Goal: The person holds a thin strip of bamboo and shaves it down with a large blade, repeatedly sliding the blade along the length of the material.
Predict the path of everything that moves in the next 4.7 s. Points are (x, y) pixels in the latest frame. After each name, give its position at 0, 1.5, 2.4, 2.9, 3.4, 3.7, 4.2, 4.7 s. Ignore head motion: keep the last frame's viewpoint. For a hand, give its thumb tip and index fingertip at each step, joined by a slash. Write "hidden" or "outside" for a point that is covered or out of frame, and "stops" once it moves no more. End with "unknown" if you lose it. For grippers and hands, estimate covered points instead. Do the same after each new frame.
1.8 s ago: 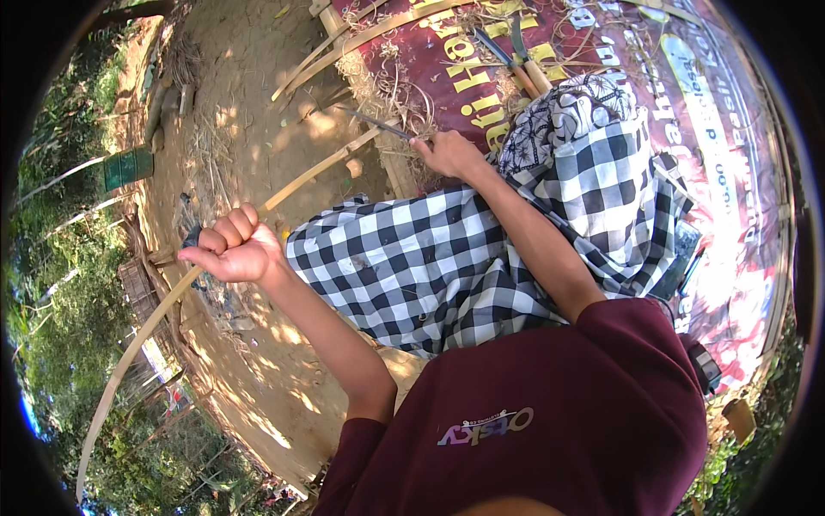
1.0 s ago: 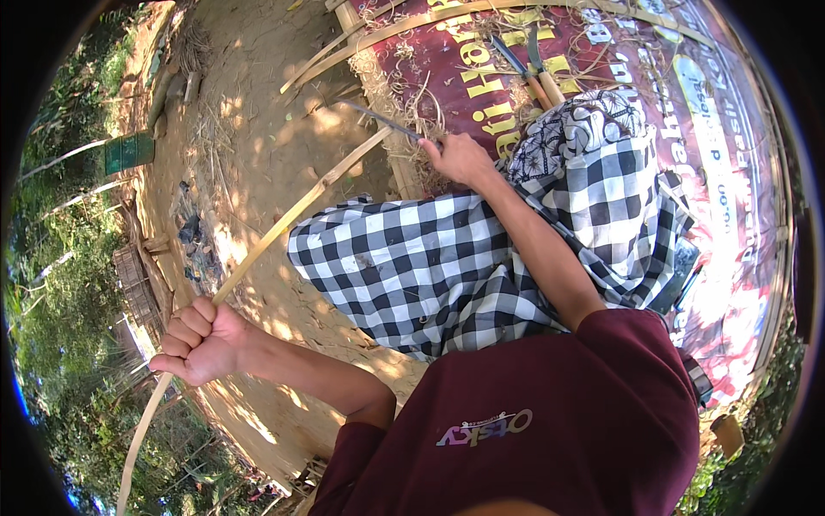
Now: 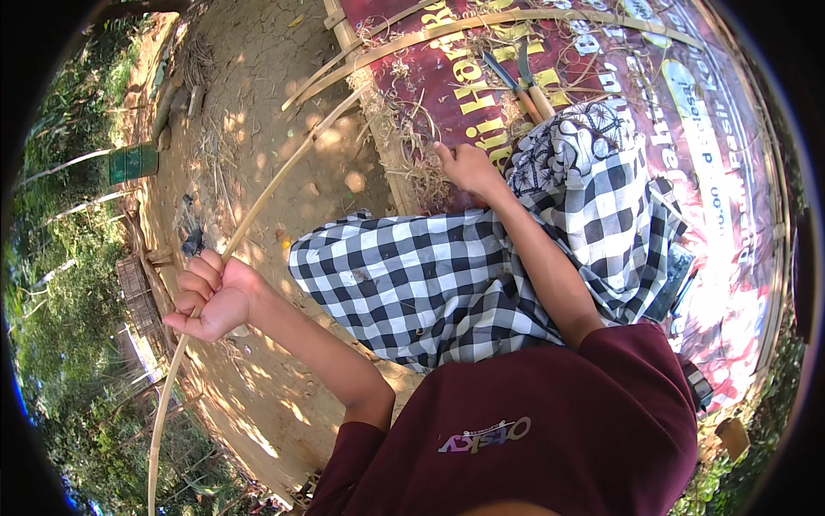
thin bamboo strip: (233, 245) (276, 191) (186, 194) (176, 171) (182, 121) (183, 95) (195, 62) (194, 73)
machete with wooden handle: (423, 123) (354, 155) (370, 139) (394, 114) (404, 108) (384, 112) (394, 102) (400, 108)
left hand: (160, 321)/(203, 308) (182, 221)/(229, 232) (184, 173)/(223, 181) (183, 146)/(223, 159) (188, 96)/(229, 114) (198, 73)/(237, 95) (220, 46)/(257, 74) (210, 53)/(247, 80)
right hand: (435, 143)/(456, 162) (394, 178)/(412, 183) (411, 163)/(429, 170) (426, 145)/(441, 153) (426, 145)/(437, 152) (421, 151)/(429, 158) (430, 142)/(436, 159) (427, 143)/(432, 152)

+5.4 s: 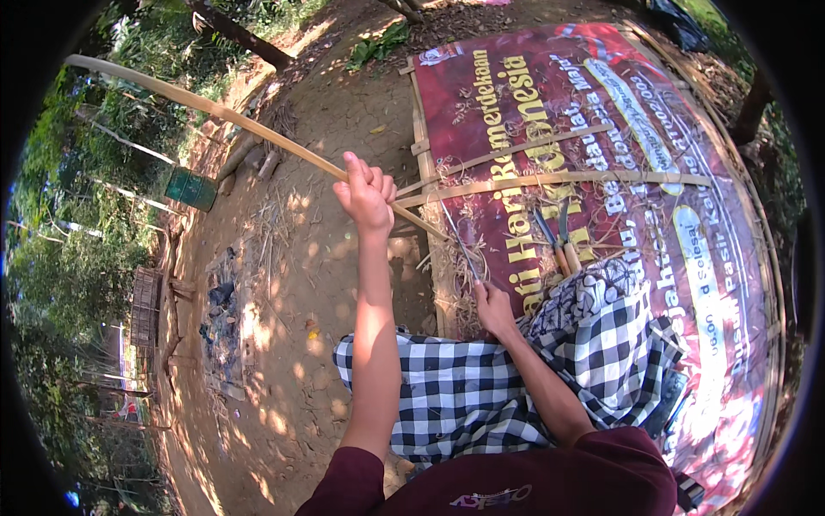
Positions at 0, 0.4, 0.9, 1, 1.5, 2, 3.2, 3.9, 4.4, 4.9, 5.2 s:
thin bamboo strip: (333, 170) (327, 172) (333, 168) (337, 168) (330, 173) (334, 173) (348, 175) (302, 214) (283, 235) (293, 252) (313, 268)
machete with wooden handle: (464, 253) (466, 252) (458, 252) (441, 237) (446, 240) (445, 240) (488, 263) (456, 264) (419, 262) (447, 231) (491, 231)
left hand: (342, 152)/(361, 189) (337, 150)/(354, 187) (345, 148)/(359, 187) (346, 146)/(359, 187) (340, 151)/(355, 188) (342, 151)/(355, 189) (354, 151)/(367, 189) (299, 186)/(323, 221) (273, 208)/(304, 241) (188, 257)/(232, 276) (228, 221)/(263, 248)
right hand: (478, 282)/(480, 291) (478, 278)/(481, 293) (471, 279)/(473, 295) (464, 280)/(465, 295) (466, 283)/(468, 297) (464, 284)/(466, 299) (484, 287)/(484, 302) (468, 290)/(473, 304) (452, 295)/(458, 303) (470, 273)/(473, 285) (500, 268)/(500, 284)

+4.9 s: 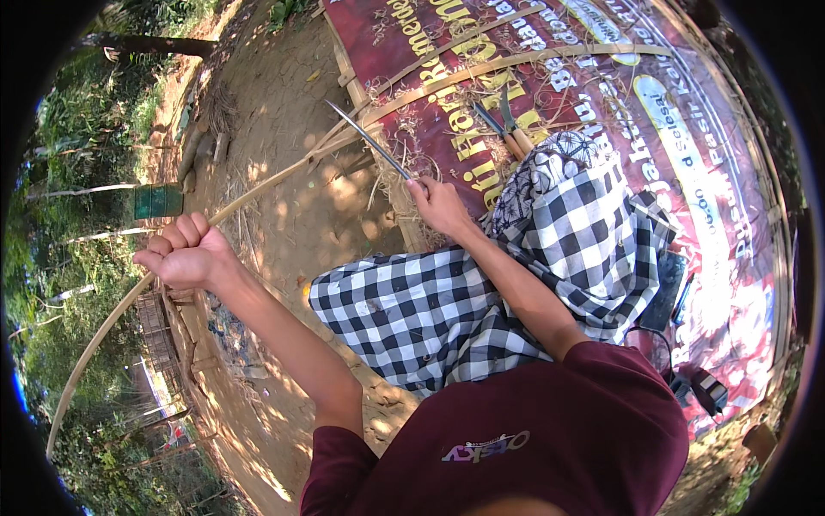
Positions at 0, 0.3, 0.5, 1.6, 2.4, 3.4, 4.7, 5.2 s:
thin bamboo strip: (217, 218) (239, 225) (170, 217) (247, 224) (424, 300) (401, 273) (387, 287) (383, 295)
machete with wooden handle: (378, 147) (427, 135) (455, 101) (446, 114) (431, 125) (372, 227) (374, 191) (371, 172)
left hand: (131, 261)/(169, 261) (156, 215)/(190, 225) (145, 214)/(167, 210) (257, 255)/(262, 267) (430, 333)/(430, 344) (400, 284)/(416, 281) (386, 311)/(397, 305) (380, 319)/(391, 314)
right hand: (412, 182)/(423, 194) (445, 169)/(453, 186) (468, 145)/(469, 169) (465, 156)/(466, 177) (432, 183)/(446, 192) (413, 232)/(436, 218) (415, 215)/(437, 200) (422, 197)/(445, 190)

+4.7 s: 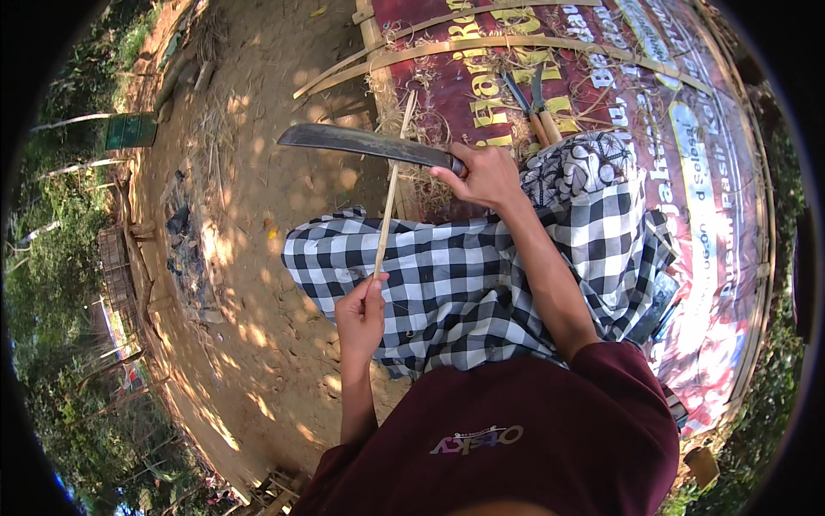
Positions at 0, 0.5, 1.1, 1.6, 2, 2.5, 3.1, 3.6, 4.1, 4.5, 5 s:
machete with wooden handle: (382, 146) (384, 124) (368, 177) (362, 183) (344, 226) (350, 224) (351, 210) (343, 240) (354, 213) (377, 161) (374, 166)
left hand: (376, 283)/(388, 276) (369, 292)/(380, 286) (369, 277)/(382, 276) (373, 283)/(386, 281) (371, 278)/(385, 278) (369, 279)/(382, 278) (372, 277)/(380, 271) (375, 279)/(380, 270) (369, 285)/(378, 277) (366, 280)/(377, 278) (367, 293)/(378, 291)
right hand: (426, 181)/(450, 169) (439, 163)/(462, 160) (422, 200)/(445, 188) (422, 204)/(438, 189) (404, 234)/(426, 212) (408, 231)/(430, 208) (408, 228)/(431, 208) (402, 239)/(425, 216) (412, 218)/(432, 197) (427, 187)/(450, 177) (421, 196)/(444, 181)

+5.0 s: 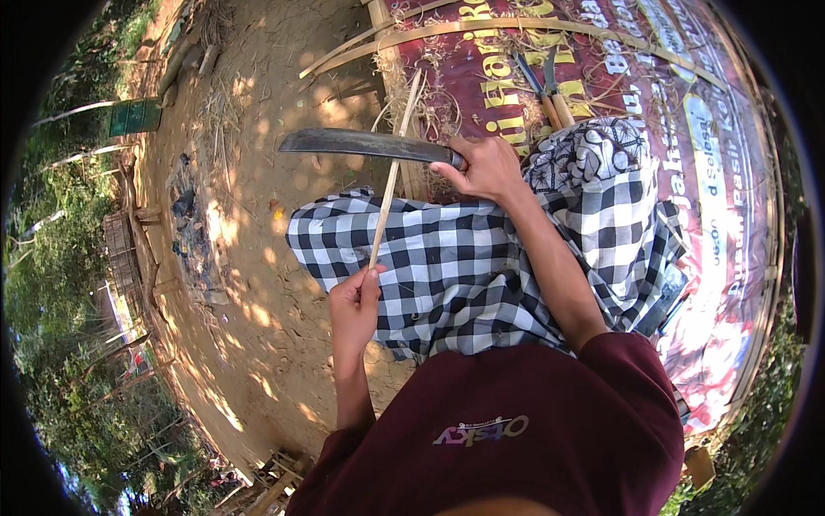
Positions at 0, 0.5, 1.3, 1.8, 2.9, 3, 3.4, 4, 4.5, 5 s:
thin bamboo strip: (376, 245) (384, 246) (383, 251) (364, 255) (380, 237) (371, 252) (374, 232) (395, 241) (355, 270) (390, 233)
machete with wooden handle: (380, 144) (362, 189) (367, 175) (494, 47) (387, 131) (475, 50) (420, 86) (360, 232) (566, 33) (351, 214)
left hand: (372, 275)/(383, 273) (379, 275)/(389, 273) (375, 283)/(383, 279) (360, 292)/(375, 295) (379, 260)/(385, 293) (372, 275)/(377, 308) (373, 249)/(385, 280) (389, 247)/(398, 280) (358, 287)/(367, 318) (385, 245)/(401, 271)
right hand: (429, 175)/(452, 161) (422, 194)/(442, 169) (427, 183)/(450, 164) (499, 95)/(497, 112) (448, 147)/(471, 139) (491, 97)/(504, 113) (458, 149)/(466, 154) (422, 223)/(443, 189) (553, 78)/(525, 99) (413, 217)/(437, 193)

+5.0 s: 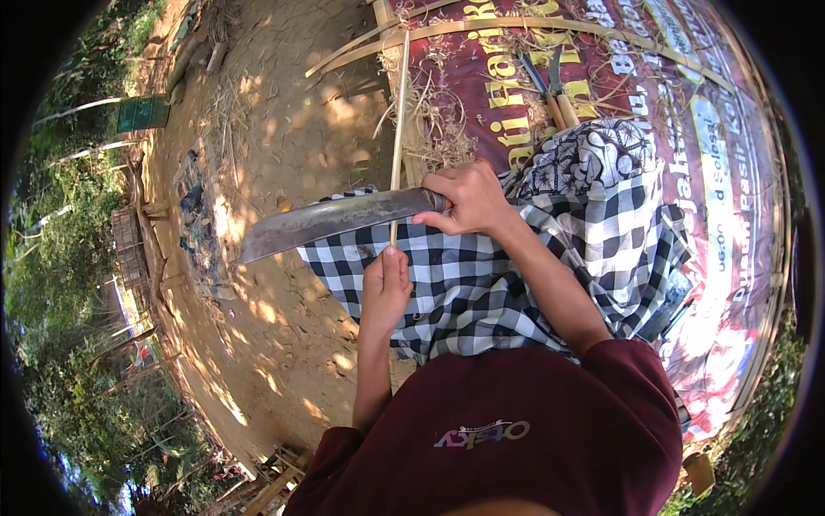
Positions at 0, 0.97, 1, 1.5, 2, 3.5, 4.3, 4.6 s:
thin bamboo strip: (393, 232) (330, 269) (335, 262) (380, 217) (401, 173) (397, 218) (405, 235) (421, 238)
machete with wooden handle: (355, 213) (544, 24) (529, 30) (362, 135) (365, 206) (377, 179) (356, 217) (372, 236)
left hand: (388, 245)/(403, 271) (338, 284)/(349, 303) (344, 276)/(355, 296) (375, 233)/(397, 257) (405, 220)/(420, 245) (395, 239)/(406, 271) (404, 246)/(415, 277) (418, 246)/(424, 279)
right hand: (416, 217)/(440, 193) (541, 85)/(523, 108) (529, 92)/(513, 114) (421, 189)/(430, 173) (420, 219)/(446, 187) (429, 170)/(457, 150) (413, 223)/(436, 198) (424, 221)/(443, 189)

